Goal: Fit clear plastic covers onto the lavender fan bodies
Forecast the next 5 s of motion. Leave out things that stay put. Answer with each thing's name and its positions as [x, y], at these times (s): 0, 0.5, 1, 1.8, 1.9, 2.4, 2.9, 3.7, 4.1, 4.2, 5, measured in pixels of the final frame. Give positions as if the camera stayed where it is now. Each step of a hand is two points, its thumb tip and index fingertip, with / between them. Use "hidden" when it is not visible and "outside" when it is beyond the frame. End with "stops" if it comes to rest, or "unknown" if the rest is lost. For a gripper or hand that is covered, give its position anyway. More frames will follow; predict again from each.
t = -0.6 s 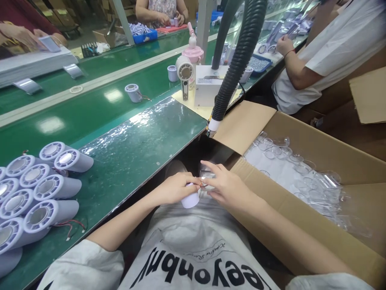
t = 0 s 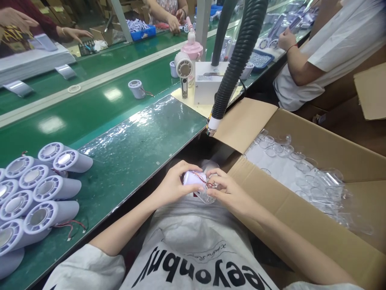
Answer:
lavender fan body: [194, 180] [203, 185] [204, 182] [205, 187] [205, 187] [206, 189] [205, 184] [208, 178] [201, 178] [202, 183] [201, 186]
clear plastic cover: [209, 187] [209, 185] [210, 182] [210, 187] [210, 187] [211, 190] [210, 184] [215, 179] [224, 178] [227, 180] [227, 185]
left hand: [204, 188]/[202, 172] [204, 203]/[209, 173] [203, 200]/[207, 166] [201, 209]/[209, 171] [201, 209]/[209, 171] [201, 211]/[211, 174] [202, 203]/[206, 169] [203, 196]/[206, 163] [201, 193]/[202, 170] [202, 196]/[212, 175] [199, 201]/[216, 198]
right hand: [203, 188]/[207, 194] [217, 176]/[224, 186] [215, 198]/[212, 178] [217, 186]/[212, 177] [217, 183]/[212, 178] [216, 171]/[211, 191] [220, 191]/[210, 174] [221, 187]/[217, 168] [234, 178]/[225, 166] [237, 179]/[226, 167] [238, 182]/[223, 170]

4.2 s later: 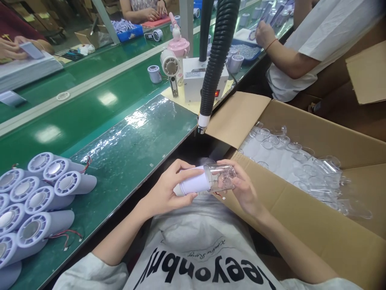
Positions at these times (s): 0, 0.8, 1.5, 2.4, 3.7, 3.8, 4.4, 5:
lavender fan body: [194, 182] [193, 185] [188, 227] hidden hidden hidden hidden hidden
clear plastic cover: [220, 177] [219, 183] [217, 209] [177, 241] hidden hidden [198, 191] [195, 193]
lavender fan body: [43, 226] [43, 226] [43, 226] hidden hidden hidden [187, 192] [190, 194]
left hand: [195, 195]/[203, 173] [191, 201]/[208, 197] [191, 251]/[210, 244] outside unknown
right hand: [228, 176]/[218, 164] [229, 179]/[215, 168] [224, 201]/[205, 190] [176, 236]/[172, 235] unknown

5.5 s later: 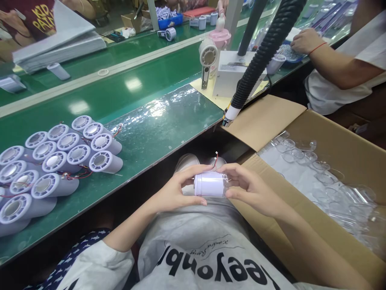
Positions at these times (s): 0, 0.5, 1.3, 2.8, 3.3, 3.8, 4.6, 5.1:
clear plastic cover: [214, 184] [215, 186] [212, 182] [127, 78] [136, 83] stops
lavender fan body: [209, 184] [209, 186] [207, 182] [127, 77] [136, 82] stops
lavender fan body: [106, 143] [106, 143] [106, 143] hidden [98, 140] [152, 143] [216, 172] [216, 172]
clear plastic cover: hidden hidden hidden hidden hidden [244, 161] [228, 168] [222, 173]
left hand: [206, 208]/[212, 167] [207, 209]/[213, 169] [205, 202]/[209, 169] [141, 70]/[135, 66] [120, 146]/[104, 144] [144, 125]/[154, 133] [218, 189]/[220, 160] [216, 192]/[220, 156]
right hand: [221, 191]/[217, 173] [224, 178]/[218, 177] [222, 177]/[216, 178] unknown

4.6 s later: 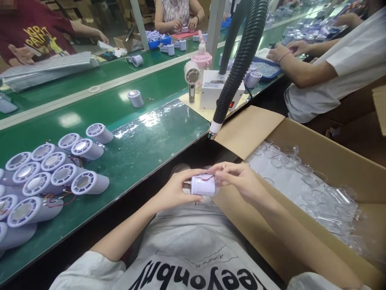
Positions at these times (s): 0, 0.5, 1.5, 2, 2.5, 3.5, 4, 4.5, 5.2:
lavender fan body: [203, 185] [203, 186] [204, 190] [203, 190] [206, 191] [133, 88] [133, 97] stops
clear plastic cover: [213, 182] [208, 187] [210, 190] [208, 190] [209, 191] [134, 90] [133, 97] stops
lavender fan body: hidden hidden [108, 145] [108, 145] [108, 145] [108, 145] [108, 145] [157, 159] [196, 188]
left hand: [206, 203]/[208, 173] [203, 206]/[207, 170] [201, 212]/[208, 174] [201, 209]/[206, 176] [201, 212]/[206, 173] [143, 94]/[133, 94] [121, 121]/[110, 122] [151, 146]/[156, 150] [203, 182]/[205, 182]
right hand: [214, 173]/[217, 183] [214, 200]/[209, 177] [215, 176]/[211, 189] [215, 174]/[207, 202] [218, 199]/[207, 176] [261, 141]/[264, 139] unknown

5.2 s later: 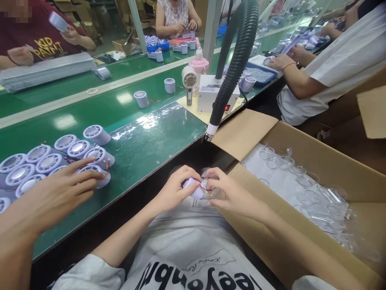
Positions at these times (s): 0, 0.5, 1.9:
lavender fan body: [194, 188] [202, 187] [204, 192]
left hand: [200, 182]/[202, 183] [204, 204]/[206, 174] [200, 213]/[207, 176]
right hand: [209, 198]/[207, 194] [215, 179]/[221, 189] [215, 187]/[211, 185]

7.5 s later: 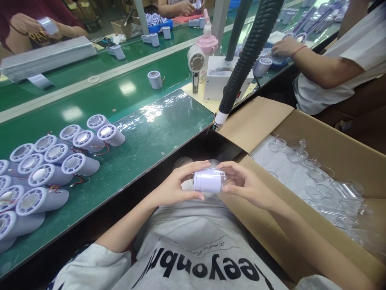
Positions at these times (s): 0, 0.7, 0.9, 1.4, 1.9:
left hand: [204, 202]/[210, 164] [205, 203]/[213, 165] [205, 203]/[213, 167] [206, 193]/[208, 164] [205, 198]/[210, 163]
right hand: [219, 186]/[216, 171] [223, 167]/[217, 181] [219, 163]/[212, 186] [221, 190]/[216, 166] [218, 195]/[210, 173]

